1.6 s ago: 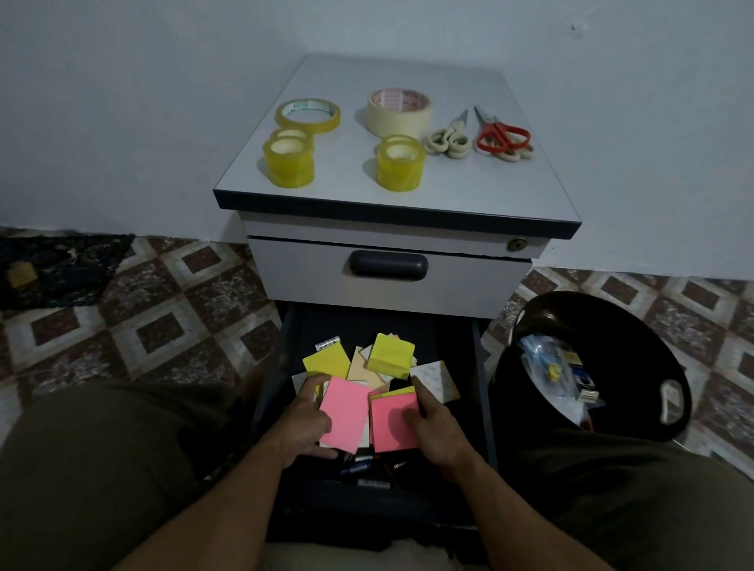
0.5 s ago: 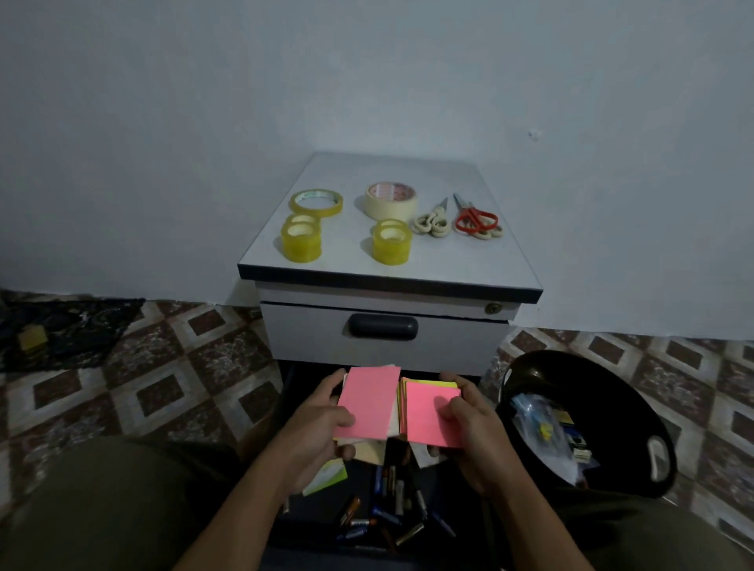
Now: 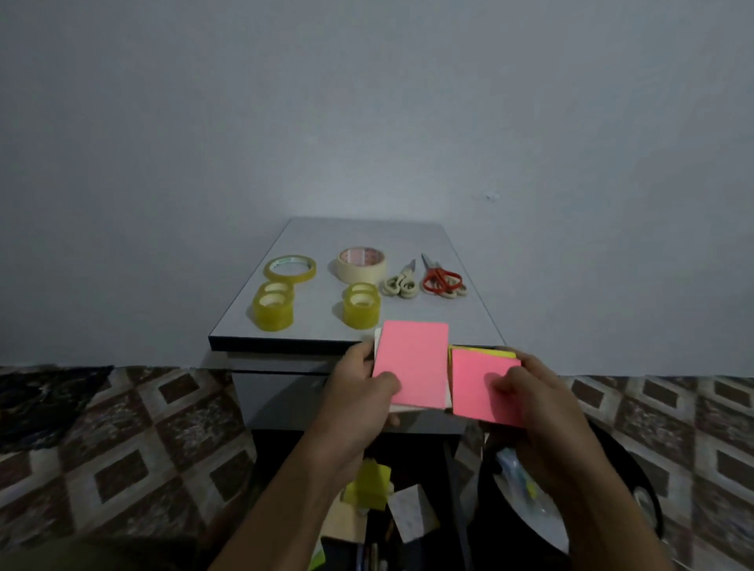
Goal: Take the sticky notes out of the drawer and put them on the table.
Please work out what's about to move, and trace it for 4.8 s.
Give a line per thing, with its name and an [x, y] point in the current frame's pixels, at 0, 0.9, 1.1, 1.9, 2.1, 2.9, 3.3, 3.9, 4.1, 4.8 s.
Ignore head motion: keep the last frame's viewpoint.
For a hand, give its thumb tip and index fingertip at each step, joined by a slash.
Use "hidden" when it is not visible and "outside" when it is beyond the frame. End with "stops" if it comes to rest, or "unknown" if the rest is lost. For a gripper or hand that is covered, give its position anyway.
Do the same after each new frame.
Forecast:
pink sticky note stack with white base: [412, 364] [418, 339] [416, 334] [413, 317] [412, 316] [418, 313] stops
pink-topped multicolour sticky note stack: [485, 385] [480, 328] [479, 328] [470, 316] stops
large yellow sticky note stack: [298, 495] [298, 495] [298, 495] [298, 495] [298, 495] [298, 495] [305, 502] [310, 508] [317, 529] [328, 547]
orange sticky note pad with white backing: [413, 513] [413, 513] [413, 513] [413, 513] [413, 513] [413, 513] [402, 500] [395, 517] [393, 527] [401, 544]
left hand: [391, 379]/[400, 342] [429, 369]/[404, 320] [416, 352]/[403, 328] [410, 332]/[399, 324] [411, 328]/[400, 324] [290, 454]/[292, 446] [306, 516]/[300, 474] [305, 540]/[298, 476] [302, 559]/[303, 494] [298, 559]/[302, 507]
right hand: [491, 379]/[480, 356] [485, 345]/[493, 299] [483, 348]/[488, 300] [471, 334]/[479, 297] [472, 334]/[475, 298] [416, 422]/[409, 419] [389, 516]/[403, 482] [377, 534]/[409, 487] [373, 540]/[406, 492] [406, 524]/[413, 502]

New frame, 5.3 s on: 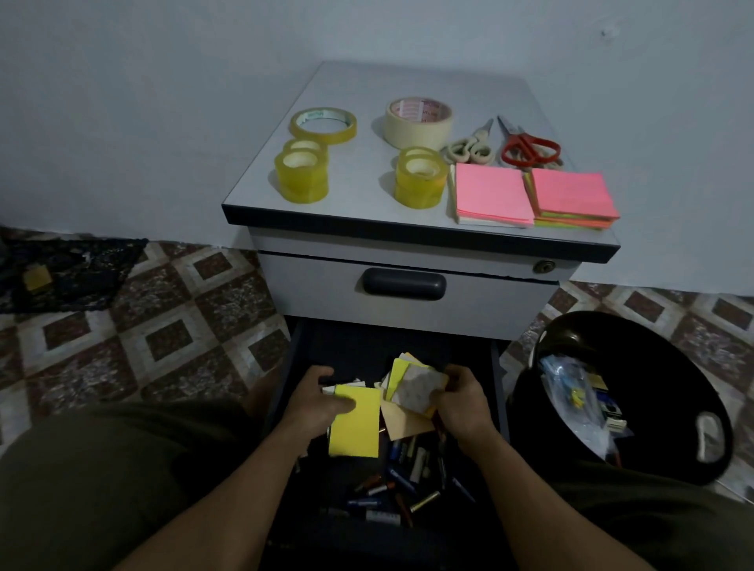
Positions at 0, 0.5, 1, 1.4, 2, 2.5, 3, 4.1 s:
large yellow sticky note stack: [355, 420] [342, 409] [338, 411] [368, 403] [379, 416] [373, 412] [364, 427] [369, 414]
orange sticky note pad with white backing: [419, 390] [414, 384] [413, 402] [434, 389] [426, 403] [408, 400] [394, 409] [407, 411]
small yellow sticky note stack: [398, 376] [397, 376] [398, 381] [424, 369] [424, 381] [403, 380] [395, 382] [389, 399]
tan sticky note pad: [405, 420] [405, 420] [405, 420] [405, 420] [390, 449] [383, 442] hidden hidden
left hand: [351, 404]/[336, 373] [321, 398]/[332, 365] [318, 400]/[324, 368] [354, 392]/[350, 360] [361, 417]/[359, 375] [356, 411]/[358, 371] [366, 398]/[362, 379] [358, 403]/[359, 376]
right hand: [438, 394]/[443, 369] [404, 392]/[424, 357] [414, 404]/[424, 376] [447, 384]/[453, 366] [433, 403]/[436, 387] [412, 409]/[417, 385] [400, 420]/[395, 395] [420, 413]/[419, 376]

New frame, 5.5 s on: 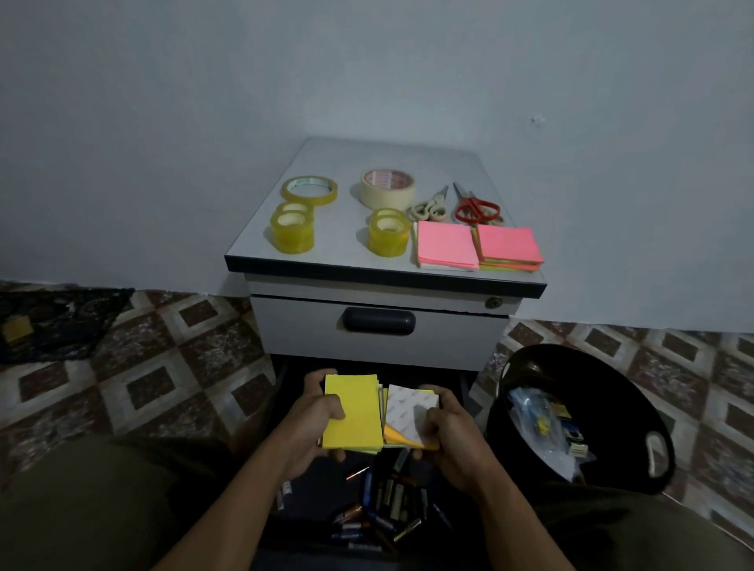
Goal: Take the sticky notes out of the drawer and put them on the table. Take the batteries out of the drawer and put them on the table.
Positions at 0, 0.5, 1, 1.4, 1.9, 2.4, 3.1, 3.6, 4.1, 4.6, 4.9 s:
large yellow sticky note stack: [352, 412] [399, 372] [445, 218] [460, 238] [457, 242] [448, 238] stops
orange sticky note pad with white backing: [410, 417] [480, 378] [538, 213] [517, 221] [508, 225] [516, 232] stops
small yellow sticky note stack: [388, 406] [446, 359] hidden hidden hidden hidden hidden hidden hidden hidden hidden
batteries, white and orange: hidden hidden hidden hidden hidden hidden hidden hidden hidden [282, 488] [306, 485]
left hand: [339, 411]/[341, 376] [390, 376]/[381, 326] [432, 209]/[428, 191] [449, 220]/[451, 208] [471, 203]/[442, 184] [435, 247]/[436, 197] [390, 232]/[386, 194] [417, 263]/[410, 239] [393, 265]/[390, 254] [333, 439]/[329, 421] [314, 480]/[311, 442]
right hand: [425, 426]/[413, 396] [495, 394]/[477, 358] [563, 228]/[552, 214] [542, 227]/[544, 219] [521, 219]/[530, 221] [506, 260]/[538, 215] [500, 259]/[533, 215] [498, 263]/[535, 215] [518, 253]/[552, 215] [413, 418]/[408, 405] [391, 475]/[399, 449]

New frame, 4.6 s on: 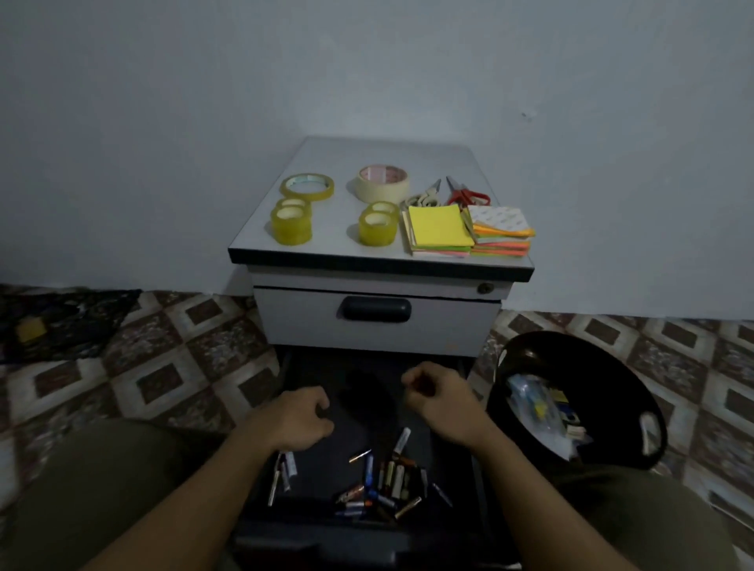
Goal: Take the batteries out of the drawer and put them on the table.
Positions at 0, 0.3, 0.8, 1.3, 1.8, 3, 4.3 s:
batteries, white and orange: [286, 467] [310, 466] [344, 463] [349, 460] [350, 463] [348, 455] [310, 240]
batteries, white and grey: [402, 441] [401, 439] [395, 446] [395, 447] [386, 450] [381, 445] [401, 239]
left hand: [334, 421]/[330, 405] [317, 461]/[314, 427] [321, 471]/[324, 433] [343, 476]/[348, 420] [356, 469]/[363, 437] [347, 461]/[351, 455] [311, 248]/[304, 243]
right hand: [410, 398]/[404, 387] [390, 455]/[399, 432] [390, 474]/[397, 423] [377, 483]/[400, 416] [379, 472]/[385, 427] [386, 452]/[383, 445] [402, 253]/[402, 255]

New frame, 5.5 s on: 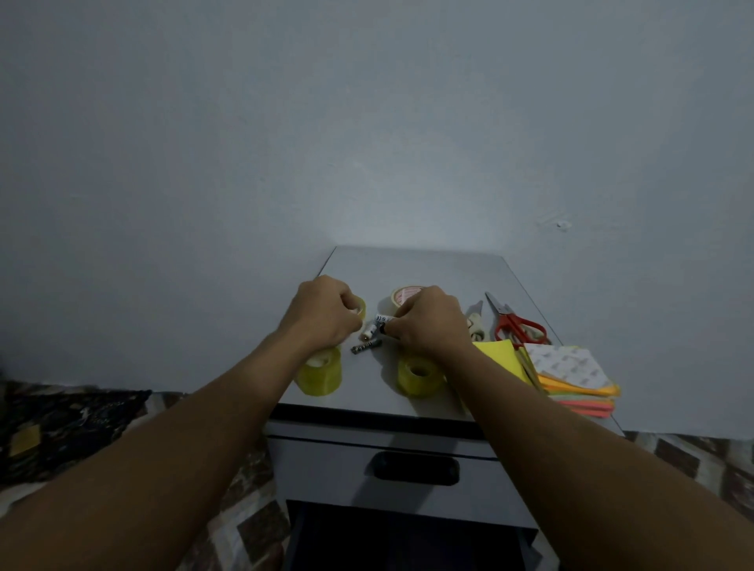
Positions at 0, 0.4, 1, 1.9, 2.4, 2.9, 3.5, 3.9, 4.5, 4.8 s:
batteries, white and grey: [384, 323] [378, 337] stops
left hand: [353, 320]/[355, 311] [342, 311]/[340, 302] [304, 327]/[308, 324] outside outside outside outside outside outside outside
right hand: [380, 321]/[397, 324] [376, 329]/[395, 325] [427, 308]/[416, 307] outside outside outside outside outside outside outside

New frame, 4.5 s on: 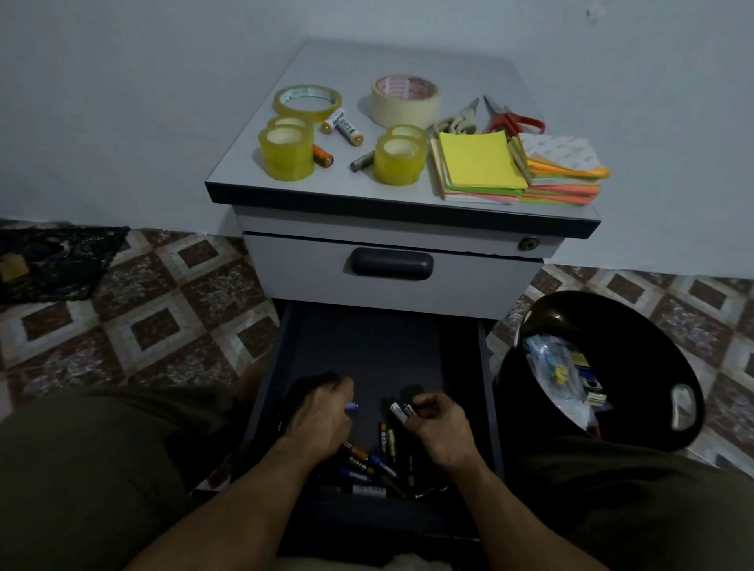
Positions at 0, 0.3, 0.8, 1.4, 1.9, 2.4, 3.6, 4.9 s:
batteries, blue and dark: [351, 407] [341, 402] [358, 382] [305, 177] [327, 81] hidden [332, 137] [332, 137]
batteries, white and black: [402, 412] [400, 409] [399, 397] [422, 214] [373, 85] [356, 119] [369, 126] [369, 126]
left hand: [345, 410]/[352, 404] [337, 410]/[344, 406] [357, 397]/[355, 383] [306, 202]/[294, 184] [332, 104]/[312, 99] [350, 128]/[316, 106] [318, 227]/[321, 238] [361, 464]/[368, 433]
right hand: [398, 415]/[411, 405] [403, 417]/[410, 402] [412, 405]/[409, 402] [438, 222]/[424, 216] [378, 83]/[375, 83] [368, 109]/[357, 107] [428, 260]/[426, 255] [377, 441]/[389, 407]

